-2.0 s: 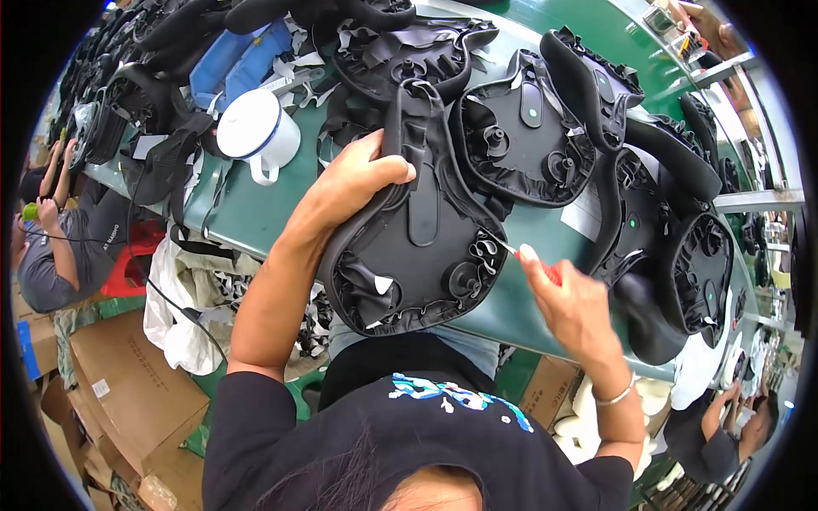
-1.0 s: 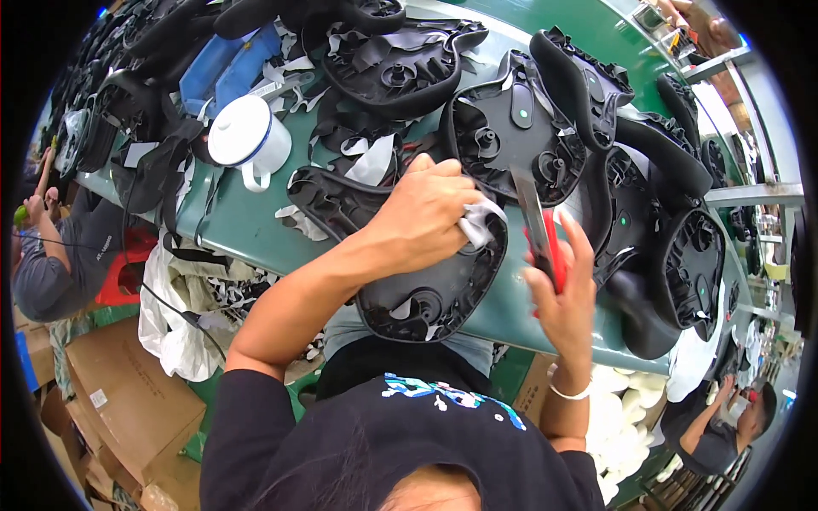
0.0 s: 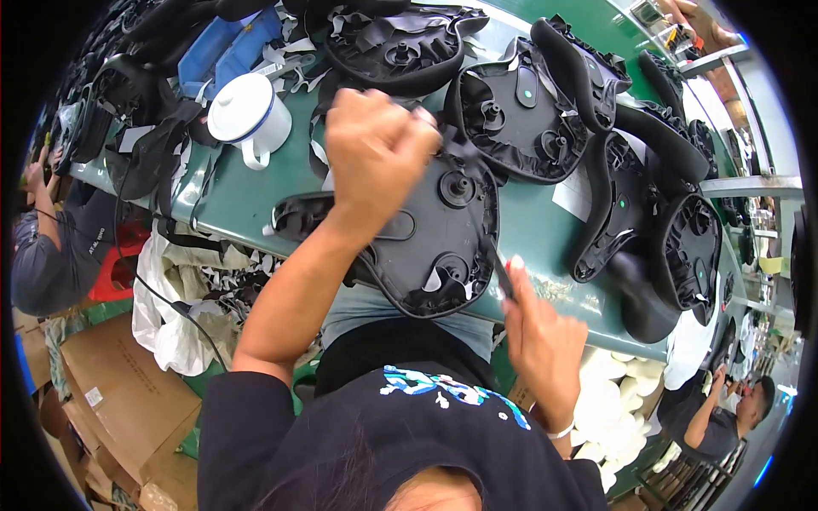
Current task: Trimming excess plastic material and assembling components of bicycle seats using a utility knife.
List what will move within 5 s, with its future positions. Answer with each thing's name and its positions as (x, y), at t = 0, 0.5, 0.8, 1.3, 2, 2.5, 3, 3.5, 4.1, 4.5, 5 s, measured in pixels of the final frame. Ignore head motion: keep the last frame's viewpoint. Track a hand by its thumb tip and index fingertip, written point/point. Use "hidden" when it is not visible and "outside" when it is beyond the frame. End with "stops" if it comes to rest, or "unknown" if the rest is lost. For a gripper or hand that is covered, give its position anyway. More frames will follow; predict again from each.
red utility knife: (502, 275) (526, 220) (536, 268) (523, 299) (532, 311) (529, 271) (710, 49) (597, 27) (561, 197) (544, 229) (529, 298)
black bicycle seat: (419, 236) (445, 274) (445, 276) (434, 274) (435, 285) (431, 294) outside outside outside hidden hidden
black bicycle seat: (662, 79) (662, 79) (662, 79) (662, 79) (662, 79) (662, 79) (662, 79) (596, 7) (456, 197) (429, 218) (408, 244)
black and grey trim strip: (441, 138) (325, 230) (424, 165) (397, 103) (421, 254) (392, 215) hidden hidden hidden hidden hidden
left hand: (428, 126)/(404, 149) (255, 175)/(288, 206) (425, 190)/(396, 210) outside/(330, 29) (445, 249)/(436, 207) (406, 212)/(392, 191) (495, 187)/(504, 182) (467, 234)/(466, 225) (418, 133)/(450, 132) (447, 152)/(438, 139) (379, 192)/(378, 181)
right hand: (510, 303)/(514, 261) (553, 242)/(525, 205) (547, 302)/(546, 254) (520, 330)/(529, 280) (525, 326)/(559, 287) (486, 298)/(545, 249) (695, 36)/(699, 36) (590, 16)/(598, 23) (556, 203)/(564, 176) (547, 255)/(533, 212) (517, 313)/(551, 270)

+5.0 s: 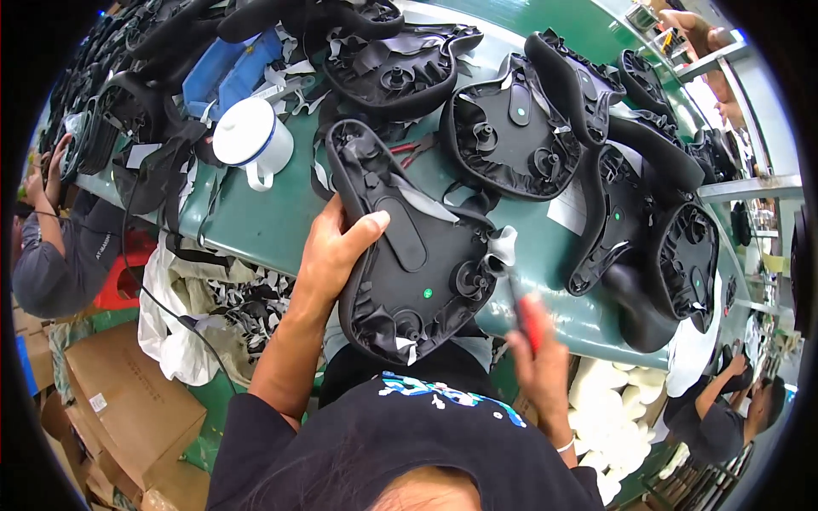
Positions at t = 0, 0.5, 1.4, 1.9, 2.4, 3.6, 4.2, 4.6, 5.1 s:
red utility knife: (525, 316) (513, 232) (512, 281) (514, 272) (509, 218) (514, 276) (520, 260) (509, 278) (494, 230)
black bicycle seat: (412, 262) (400, 272) (426, 261) (430, 258) (430, 263) (429, 262) (419, 257) (416, 269) (407, 299)
black and grey trim strip: (498, 247) (484, 229) (420, 162) (425, 142) stops
black trim strip: hidden hidden hidden hidden hidden (477, 216) (472, 213) (467, 211) (422, 229)
left hand: (382, 215)/(381, 203) (469, 247)/(463, 222) (394, 130)/(406, 147) (439, 193)/(422, 188) (431, 196)/(414, 189) (487, 248)/(460, 246) (426, 219)/(431, 172) (451, 197)/(451, 186) (376, 168)/(382, 187)
right hand: (515, 329)/(547, 288) (502, 256)/(543, 197) (508, 314)/(520, 270) (518, 312)/(519, 268) (504, 250)/(530, 205) (508, 301)/(522, 256) (528, 286)/(521, 242) (527, 320)/(520, 275) (540, 270)/(511, 229)

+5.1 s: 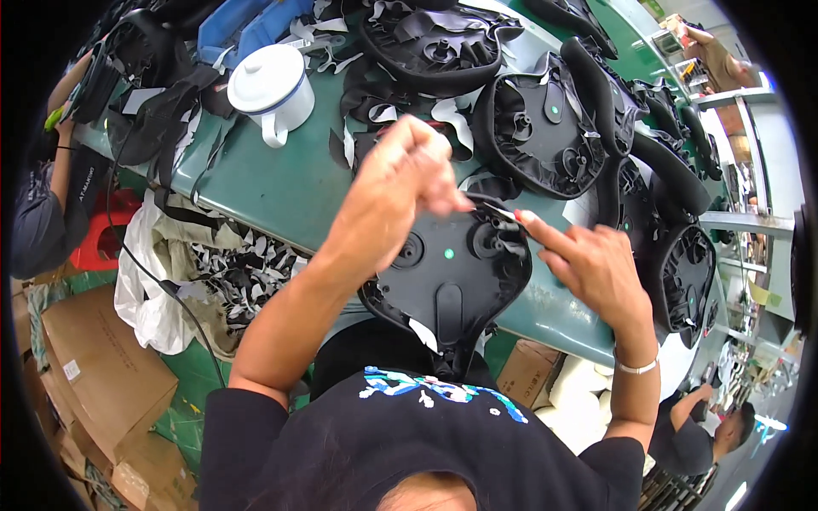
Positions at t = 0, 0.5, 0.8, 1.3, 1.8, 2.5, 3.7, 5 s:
red utility knife: (514, 217) (536, 290) (497, 352) (675, 232) outside (708, 172) hidden (540, 304)
black bicycle seat: (447, 275) (485, 271) (475, 284) (615, 183) outside outside outside hidden
black bicycle seat: (571, 19) (571, 19) (571, 19) (571, 19) (571, 19) (697, 100) hidden (663, 154)
black bicycle seat: hidden hidden hidden (634, 60) (634, 60) (634, 60) (673, 59) (435, 230)
black trim strip: (470, 202) (523, 236) (443, 148) (449, 266) hidden hidden hidden hidden
left hand: (422, 134)/(422, 155) (547, 180)/(528, 203) (272, 42)/(306, 94) (483, 157)/(454, 148) (554, 217)/(536, 211) (552, 205)/(535, 200) (533, 121)/(512, 70) (415, 158)/(398, 148)
right hand: (553, 262)/(532, 219) (540, 329)/(545, 290) (487, 377)/(511, 339) (634, 231)/(653, 215) outside (696, 178)/(715, 184) (690, 43)/(689, 38) (518, 320)/(547, 279)

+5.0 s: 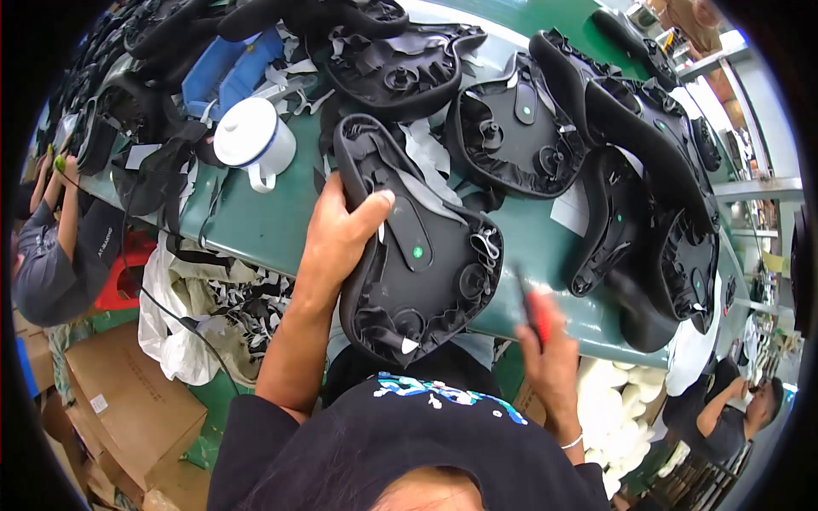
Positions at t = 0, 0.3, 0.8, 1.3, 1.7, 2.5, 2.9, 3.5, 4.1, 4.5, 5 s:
red utility knife: (536, 313) (553, 209) (543, 267) (513, 319) (513, 255) (543, 298) (550, 250) (540, 293) (529, 304) (661, 34) outside
black bicycle seat: (415, 255) (419, 275) (428, 276) (443, 276) (432, 262) (451, 290) (442, 280) (449, 279) (443, 281) outside outside
black and grey trim strip: (483, 243) (506, 238) (481, 255) (408, 205) (485, 189) (170, 183) hidden hidden hidden hidden hidden
black and grey trim strip: hidden hidden hidden hidden hidden (523, 290) (476, 270) (504, 242) (412, 194) (480, 257) hidden
left hand: (389, 189)/(377, 178) (359, 226)/(311, 198) (473, 270)/(460, 268) (398, 177)/(387, 206) (494, 178)/(463, 181) (254, 124)/(271, 157) (464, 275)/(444, 265) (498, 224)/(497, 192) (380, 194)/(395, 181) (467, 306)/(453, 268) (542, 259)/(544, 278)
right hand: (515, 330)/(539, 288) (526, 231)/(546, 186) (543, 289)/(546, 242) (510, 345)/(530, 304) (510, 283)/(526, 240) (546, 325)/(547, 282) (553, 267)/(542, 226) (544, 323)/(547, 276) (490, 312)/(523, 296) (632, 26)/(637, 27) outside

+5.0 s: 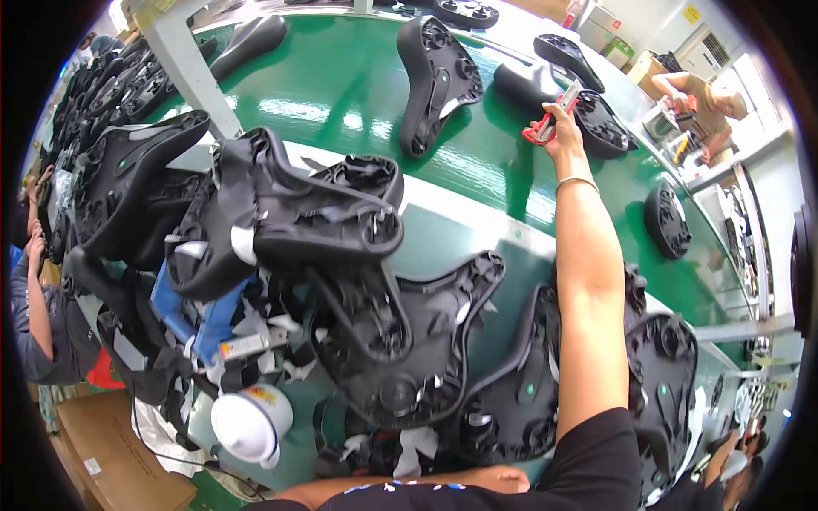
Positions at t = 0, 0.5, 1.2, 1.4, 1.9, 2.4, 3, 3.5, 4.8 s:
red utility knife: (552, 118) (647, 112) (627, 148) (619, 153) (785, 237) hidden outside outside (606, 173)
black bicycle seat: (527, 84) (603, 89) (597, 100) (579, 103) (535, 197) (523, 196) (621, 191) outside hidden
black bicycle seat: (601, 125) (601, 125) (654, 124) (676, 126) (748, 138) outside (493, 488) hidden hidden
black bicycle seat: (667, 217) (667, 217) (667, 217) (667, 217) (667, 217) (667, 217) (667, 217) (667, 217) (590, 138)
left hand: (526, 484)/(525, 494) (526, 479)/(525, 488) (523, 452)/(522, 460) (522, 462)/(521, 469) outside (561, 165)/(495, 130) (576, 227)/(567, 193) outside (545, 505)/(534, 494)
right hand: (541, 106)/(551, 101) (638, 91)/(644, 93) (622, 124)/(623, 133) (617, 127)/(613, 134) unknown

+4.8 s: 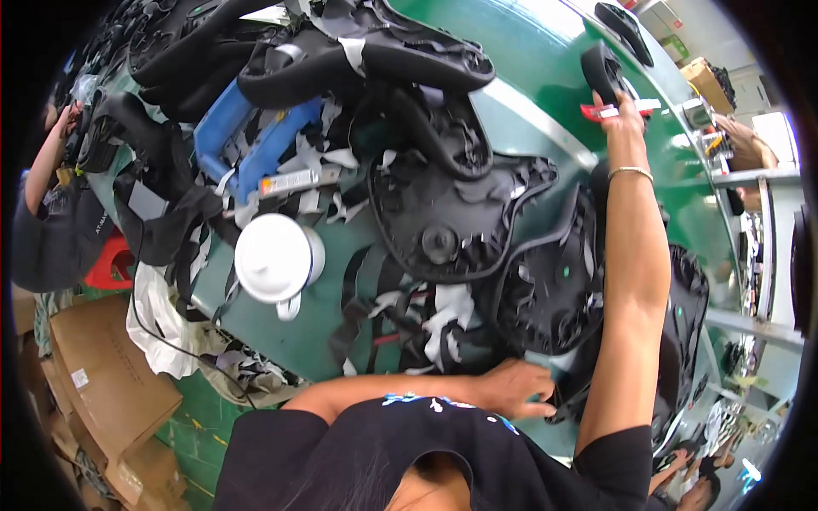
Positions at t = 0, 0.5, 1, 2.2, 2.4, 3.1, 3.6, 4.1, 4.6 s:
red utility knife: (616, 110) (474, 372) (338, 330) (267, 340) (372, 397) (377, 409) (333, 390) (296, 386) (581, 284)
black bicycle seat: (606, 77) (536, 176) stops
red-handled pliers: (399, 319) (399, 319) (399, 319) (460, 371) (456, 404) (432, 422) (388, 362) (340, 295) (405, 361)
bunch of black and grey scraps: (409, 319) (409, 319) (400, 343) (379, 446) (379, 446) hidden hidden hidden hidden
left hand: (549, 412)/(537, 400) (423, 405)/(428, 365) (346, 345)/(344, 316) (292, 349)/(285, 326) (380, 418)/(380, 392) (386, 432)/(385, 416) (348, 408)/(357, 387) (303, 386)/(317, 379) (459, 265)/(466, 234)
right hand: (615, 84)/(613, 88) (449, 377)/(439, 339) (382, 411)/(382, 389) (461, 398)/(460, 386) (440, 414)/(461, 413) (424, 433)/(435, 425) (385, 387)/(407, 383) (345, 313)/(369, 282) (576, 268)/(584, 231)

